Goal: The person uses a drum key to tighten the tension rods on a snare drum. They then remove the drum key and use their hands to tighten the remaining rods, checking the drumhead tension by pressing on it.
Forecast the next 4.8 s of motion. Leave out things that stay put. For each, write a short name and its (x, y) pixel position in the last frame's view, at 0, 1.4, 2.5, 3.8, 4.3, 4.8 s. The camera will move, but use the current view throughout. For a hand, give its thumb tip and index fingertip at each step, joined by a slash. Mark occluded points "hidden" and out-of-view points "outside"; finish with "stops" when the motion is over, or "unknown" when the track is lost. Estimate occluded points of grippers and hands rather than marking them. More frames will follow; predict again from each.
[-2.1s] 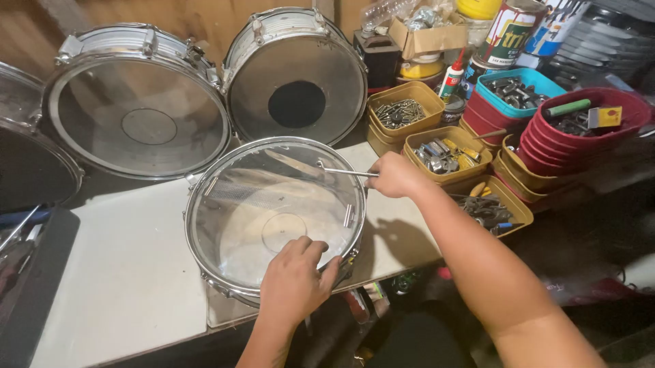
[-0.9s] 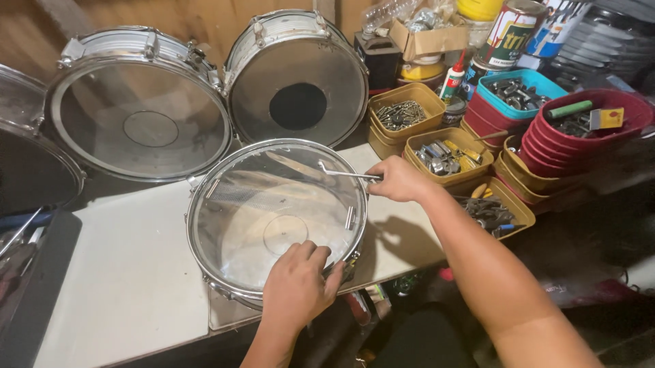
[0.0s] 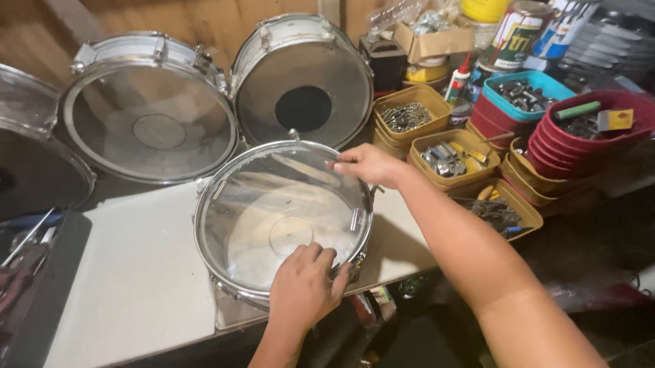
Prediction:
long metal socket wrench: (330, 156) (351, 167) (389, 174) (363, 185) (409, 193) (403, 188)
left hand: (347, 265)/(328, 270) (348, 265)/(328, 271) (356, 274)/(327, 284) stops
right hand: (334, 168)/(328, 166) (338, 170)/(338, 168) (387, 154)/(383, 174) (353, 181)/(363, 181) (382, 187)/(375, 188) (380, 186)/(374, 190)

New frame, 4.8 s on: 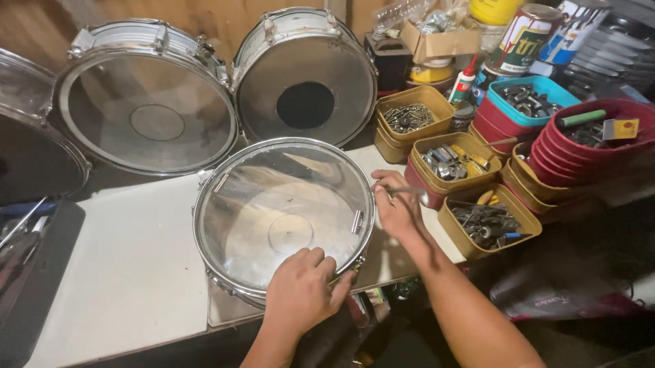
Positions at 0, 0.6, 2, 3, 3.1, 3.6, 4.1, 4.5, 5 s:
long metal socket wrench: (403, 190) (405, 216) (421, 194) (339, 231) (340, 229) (329, 217) (332, 221) (381, 236) (423, 174)
left hand: (352, 273)/(323, 282) (351, 273)/(323, 282) (302, 262)/(275, 278) (345, 230)/(322, 212) (347, 233)/(345, 226) (321, 226)/(324, 220) (326, 235)/(331, 226) (386, 267)/(387, 258) (429, 179)/(417, 179)
right hand: (380, 187)/(374, 191) (381, 193)/(378, 196) (381, 183)/(358, 189) (348, 229)/(340, 189) (352, 225)/(341, 181) (357, 211)/(363, 200) (366, 209)/(359, 198) (374, 200)/(362, 198) (330, 284)/(342, 247)

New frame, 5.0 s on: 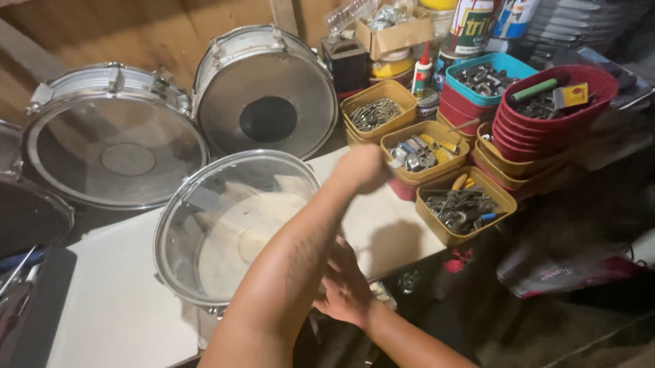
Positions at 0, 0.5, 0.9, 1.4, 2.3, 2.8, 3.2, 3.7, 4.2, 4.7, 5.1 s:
snare drum with clear head: (241, 231) (247, 226) (245, 229) (250, 228) (250, 221) (242, 233) (237, 226) stops
long metal socket wrench: (381, 170) (289, 211) (350, 169) (331, 224) (279, 288) (382, 240) (440, 213) hidden hidden hidden hidden
small metal drum key: hidden hidden hidden hidden (332, 201) hidden hidden hidden hidden (325, 204) (319, 202)
left hand: (386, 174)/(377, 175) (284, 202)/(280, 220) (363, 174)/(359, 171) (345, 214)/(338, 213) (298, 256)/(293, 260) (397, 258)/(397, 249) (453, 205)/(456, 196) (410, 244)/(397, 220) (268, 253)/(263, 243) (266, 253)/(241, 237) (277, 255)/(246, 236)
right hand: (301, 290)/(305, 253) (300, 281)/(305, 256) (301, 283)/(300, 258) (305, 278)/(309, 258) (329, 205)/(331, 192) (326, 209)/(334, 215) (331, 210)/(315, 205) (331, 220)/(329, 223) (336, 210)/(324, 212) (312, 210)/(333, 205) (306, 203)/(332, 192)

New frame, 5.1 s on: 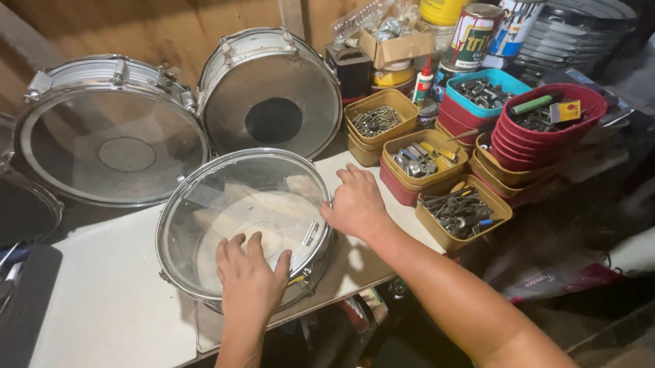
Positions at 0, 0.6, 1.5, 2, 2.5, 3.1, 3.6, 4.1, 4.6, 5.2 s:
small metal drum key: (330, 203) (329, 206) (319, 201) (309, 198) (307, 206) (306, 208) (307, 210) (305, 210) (298, 213) (294, 220)
left hand: (288, 256)/(256, 236) (287, 256)/(256, 237) (286, 241)/(258, 226) stops
right hand: (318, 204)/(342, 194) (356, 206)/(343, 203) (321, 207)/(318, 203) (328, 203)/(328, 198) (341, 202)/(332, 204) (324, 201)/(344, 200) (355, 206)/(348, 207) (344, 200)/(345, 196) (339, 201)/(338, 195) (333, 208)/(331, 209)

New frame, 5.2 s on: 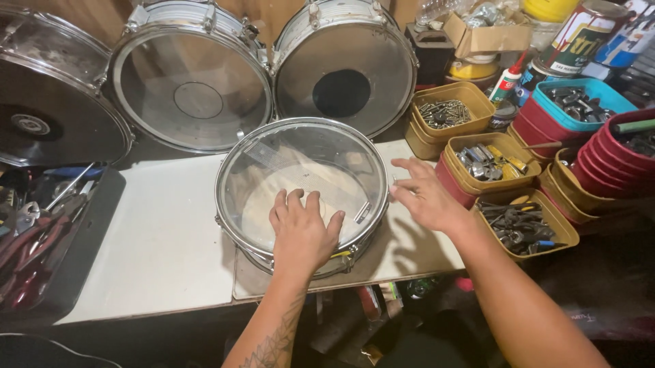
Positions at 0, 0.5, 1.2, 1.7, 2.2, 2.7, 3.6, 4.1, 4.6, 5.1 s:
snare drum with clear head: (302, 194) (302, 194) (302, 194) (302, 194) (303, 192) (317, 195) (329, 193) (340, 193) (345, 190) (345, 190)
small metal drum key: (392, 189) (397, 183) (399, 181) (405, 181) (437, 192) (437, 192) (437, 192) (437, 192) (399, 220) (368, 242)
left hand: (341, 215)/(315, 196) (341, 214)/(315, 197) (342, 214)/(316, 198) (337, 211)/(322, 201) (350, 252)/(340, 246) (337, 263)/(328, 267) (320, 261)/(310, 251) (326, 265)/(303, 225) (329, 268)/(335, 247) (327, 243)/(330, 237)
right hand: (391, 192)/(387, 193) (404, 184)/(401, 191) (398, 185)/(402, 184) (390, 192)/(393, 197) (402, 206)/(395, 189) (406, 246)/(402, 235) (410, 219)/(410, 206) (399, 247)/(406, 236) (401, 255)/(395, 249) (400, 252)/(395, 249)

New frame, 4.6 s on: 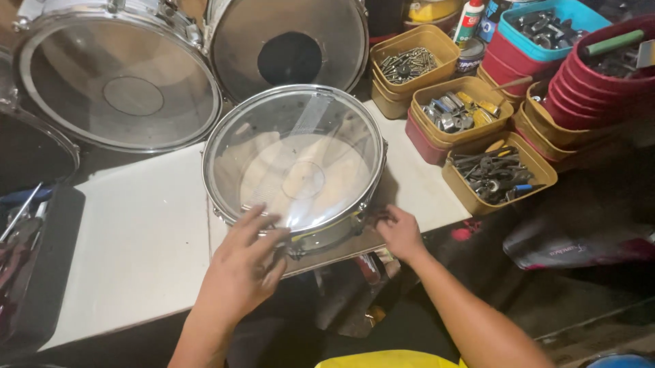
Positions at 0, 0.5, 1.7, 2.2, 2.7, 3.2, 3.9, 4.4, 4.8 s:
small metal drum key: (313, 207) (293, 233) (287, 249) (275, 245) (272, 250) (274, 236) (259, 236) (238, 243) (253, 243)
left hand: (288, 255)/(288, 234) (285, 229)/(291, 221) (289, 256)/(297, 248) (292, 233)/(269, 263) (272, 260)/(290, 232) (292, 224)/(281, 228) (274, 226)/(274, 214) (265, 231)/(279, 217) (288, 226)/(279, 225)

